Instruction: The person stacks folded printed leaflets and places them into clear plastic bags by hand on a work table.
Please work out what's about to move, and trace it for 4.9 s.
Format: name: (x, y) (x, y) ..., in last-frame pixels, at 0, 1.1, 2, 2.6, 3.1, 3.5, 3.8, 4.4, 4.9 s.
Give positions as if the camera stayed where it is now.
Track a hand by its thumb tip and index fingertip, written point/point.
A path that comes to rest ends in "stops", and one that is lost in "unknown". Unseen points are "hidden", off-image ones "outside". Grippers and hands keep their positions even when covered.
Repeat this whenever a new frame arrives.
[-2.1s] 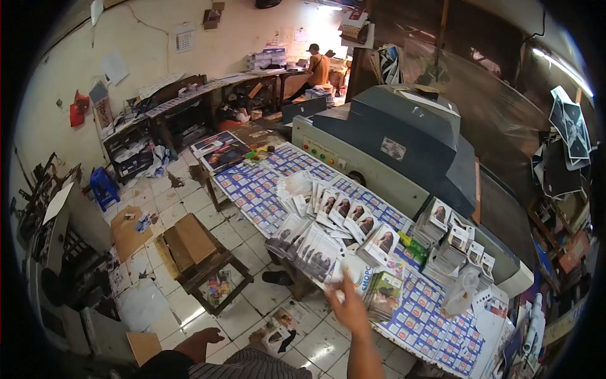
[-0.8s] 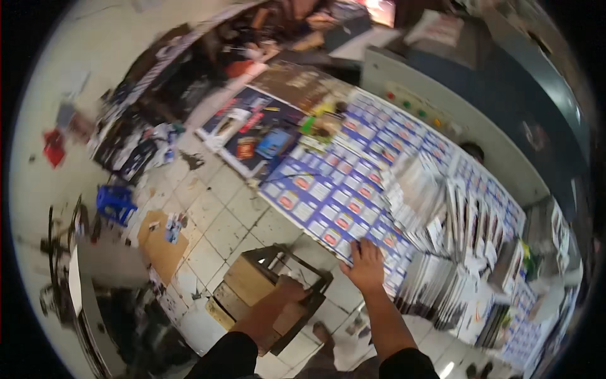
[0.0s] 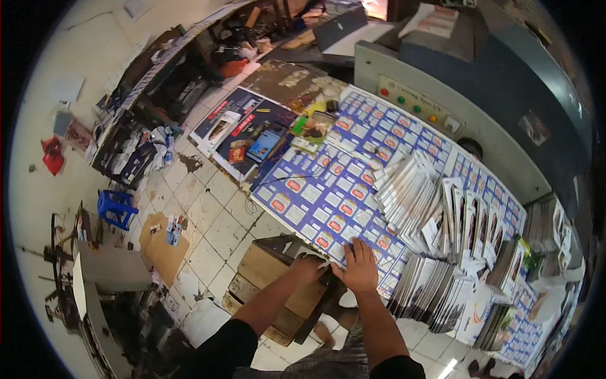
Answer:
wooden stool: (280, 288) (303, 263) stops
left hand: (325, 266)/(323, 260) (332, 235)/(333, 215) (323, 230)/(326, 208) (331, 222)/(335, 201) (337, 220)/(341, 200) (316, 232)/(325, 214) (315, 232)/(323, 214) (312, 234)/(320, 215) (323, 241)/(332, 220)
right hand: (333, 263)/(347, 244) (334, 269)/(339, 257) (326, 272)/(332, 257) (336, 262)/(344, 248) (339, 249)/(353, 238) (342, 262)/(351, 251) (391, 304)/(403, 299) (351, 288)/(366, 281) (361, 247)/(366, 240)

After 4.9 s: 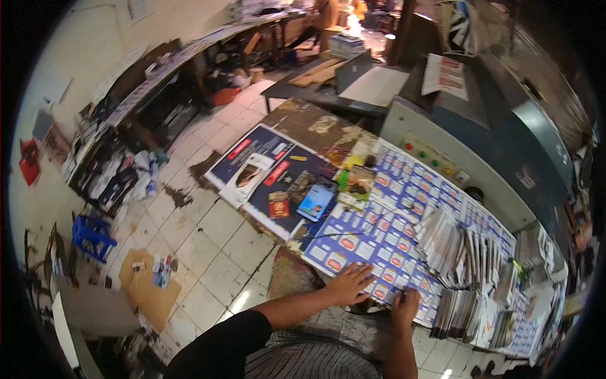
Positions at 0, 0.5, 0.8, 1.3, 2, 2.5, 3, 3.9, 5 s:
bunch of folded leaflets: hidden hidden hidden hidden (476, 321) (476, 321) (476, 321) (473, 314) (372, 300)
left hand: (368, 292)/(372, 271) (369, 297)/(374, 278) (371, 296)/(374, 278) (357, 293)/(359, 274) (313, 319)/(329, 306) (291, 315)/(304, 310) (286, 312)/(306, 309) (293, 315)/(303, 308) (364, 295)/(365, 289)
right hand: (402, 292)/(406, 285) (400, 293)/(406, 290) (400, 293)/(406, 290) (388, 288)/(393, 288) (384, 286)/(391, 283) (386, 286)/(392, 282) (386, 287)/(392, 284) (467, 317)/(476, 318) (382, 311)/(392, 303)

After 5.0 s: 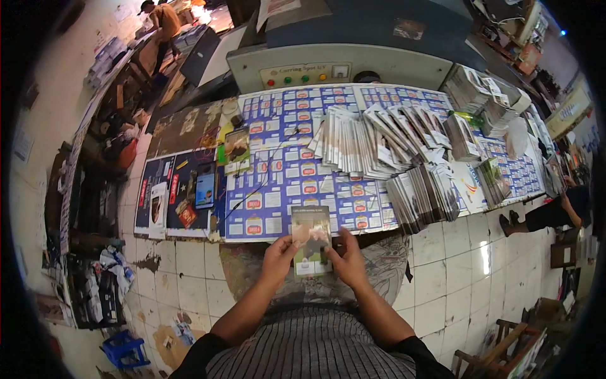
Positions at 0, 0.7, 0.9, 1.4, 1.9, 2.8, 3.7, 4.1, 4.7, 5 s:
bunch of folded leaflets: (311, 240) (319, 229) (313, 224) (302, 227) (313, 223) (304, 209) (298, 208) (301, 211) (299, 205) (304, 208)
left hand: (298, 241)/(299, 234) (302, 236)/(307, 229) (300, 237)/(305, 229) (293, 239)/(298, 233) (282, 224)/(291, 214) (313, 230)/(312, 206) (284, 217)/(282, 200) (304, 228)/(298, 209) (305, 229)/(306, 193) (311, 225)/(315, 200)
right hand: (328, 245)/(336, 231) (331, 242)/(338, 223) (328, 243)/(335, 223) (306, 273)/(291, 258) (339, 223)/(338, 219) (317, 221)/(314, 204) (301, 230)/(299, 205) (324, 209)/(320, 193) (317, 212)/(315, 197) (311, 219)/(313, 196)

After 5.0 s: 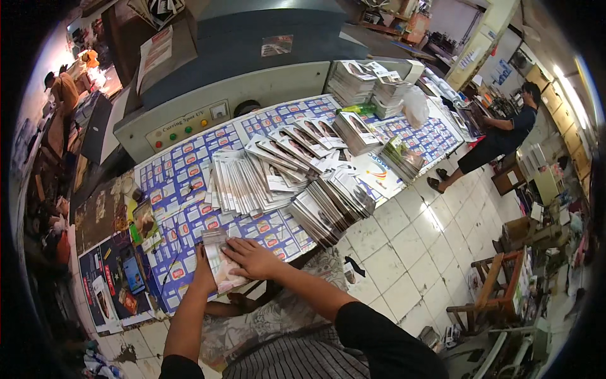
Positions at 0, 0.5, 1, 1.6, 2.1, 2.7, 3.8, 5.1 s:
left hand: (237, 272)/(232, 247) (209, 271)/(200, 252) (211, 274)/(205, 253) (219, 278)/(208, 258) (219, 280)/(208, 260) (220, 278)/(208, 258) (226, 283)/(210, 261) (222, 286)/(221, 254)
right hand: (233, 268)/(226, 246) (223, 277)/(217, 249) (227, 274)/(220, 248) (234, 271)/(220, 250) (238, 272)/(219, 251) (232, 272)/(219, 250) (233, 280)/(222, 256) (247, 246)/(235, 234)

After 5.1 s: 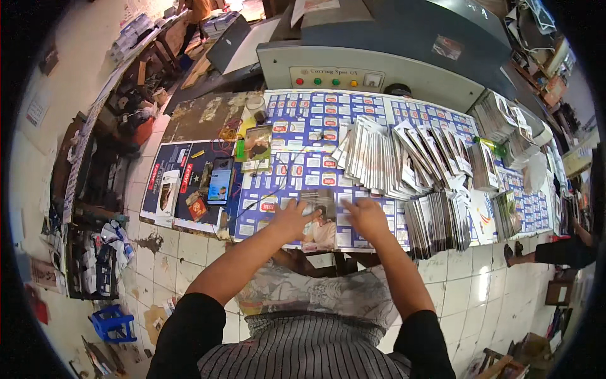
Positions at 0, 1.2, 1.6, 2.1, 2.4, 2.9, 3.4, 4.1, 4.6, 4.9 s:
bunch of folded leaflets: (318, 221) (462, 164) (442, 197) (346, 243) (362, 213) (436, 131) (427, 146) stops
bunch of folded leaflets: hidden hidden hidden hidden hidden hidden hidden (429, 224) (328, 225) (326, 224)
left hand: (304, 239)/(321, 211) (302, 236)/(297, 206) (313, 233)/(313, 201) (336, 250)/(339, 238) (320, 225)/(320, 209) (305, 225)/(297, 207) (309, 224)/(303, 206) (312, 229)/(309, 212) (313, 228)/(324, 221) (314, 229)/(324, 221)
right hand: (350, 217)/(346, 200) (470, 181)/(471, 171) (443, 226)/(445, 203) (362, 255)/(370, 236) (379, 238)/(378, 229) (443, 151)/(445, 133) (455, 167)/(467, 160) (433, 238)/(438, 227) (324, 258)/(338, 230) (326, 255)/(340, 230)

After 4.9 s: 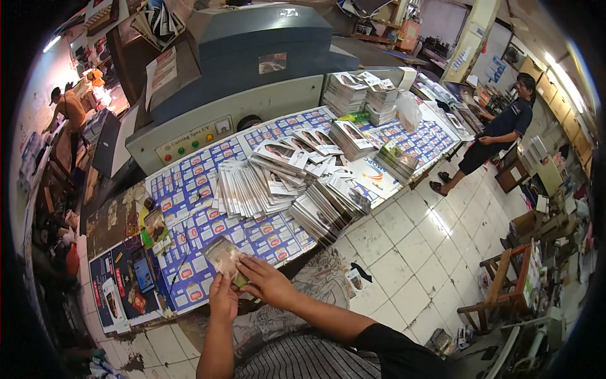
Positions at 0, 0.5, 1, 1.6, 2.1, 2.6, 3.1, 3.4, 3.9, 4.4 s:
bunch of folded leaflets: (228, 262) (230, 262) (233, 266) (233, 264) (234, 259) (239, 258) (231, 259) (228, 264) stops
left hand: (223, 272)/(228, 262) (224, 273)/(229, 263) (223, 275)/(226, 265) (224, 275)/(229, 267) (216, 267)/(212, 259) (244, 269)/(235, 254) (235, 274)/(228, 256) (216, 274)/(210, 262) (219, 278)/(210, 259) unknown
right hand: (243, 286)/(239, 260) (242, 284)/(238, 263) (253, 270)/(251, 248) (250, 274)/(246, 263) (256, 251)/(257, 248) (260, 242)/(256, 244) (243, 264)/(235, 248) (238, 270)/(229, 255) (234, 280)/(224, 261) (233, 281)/(225, 261)

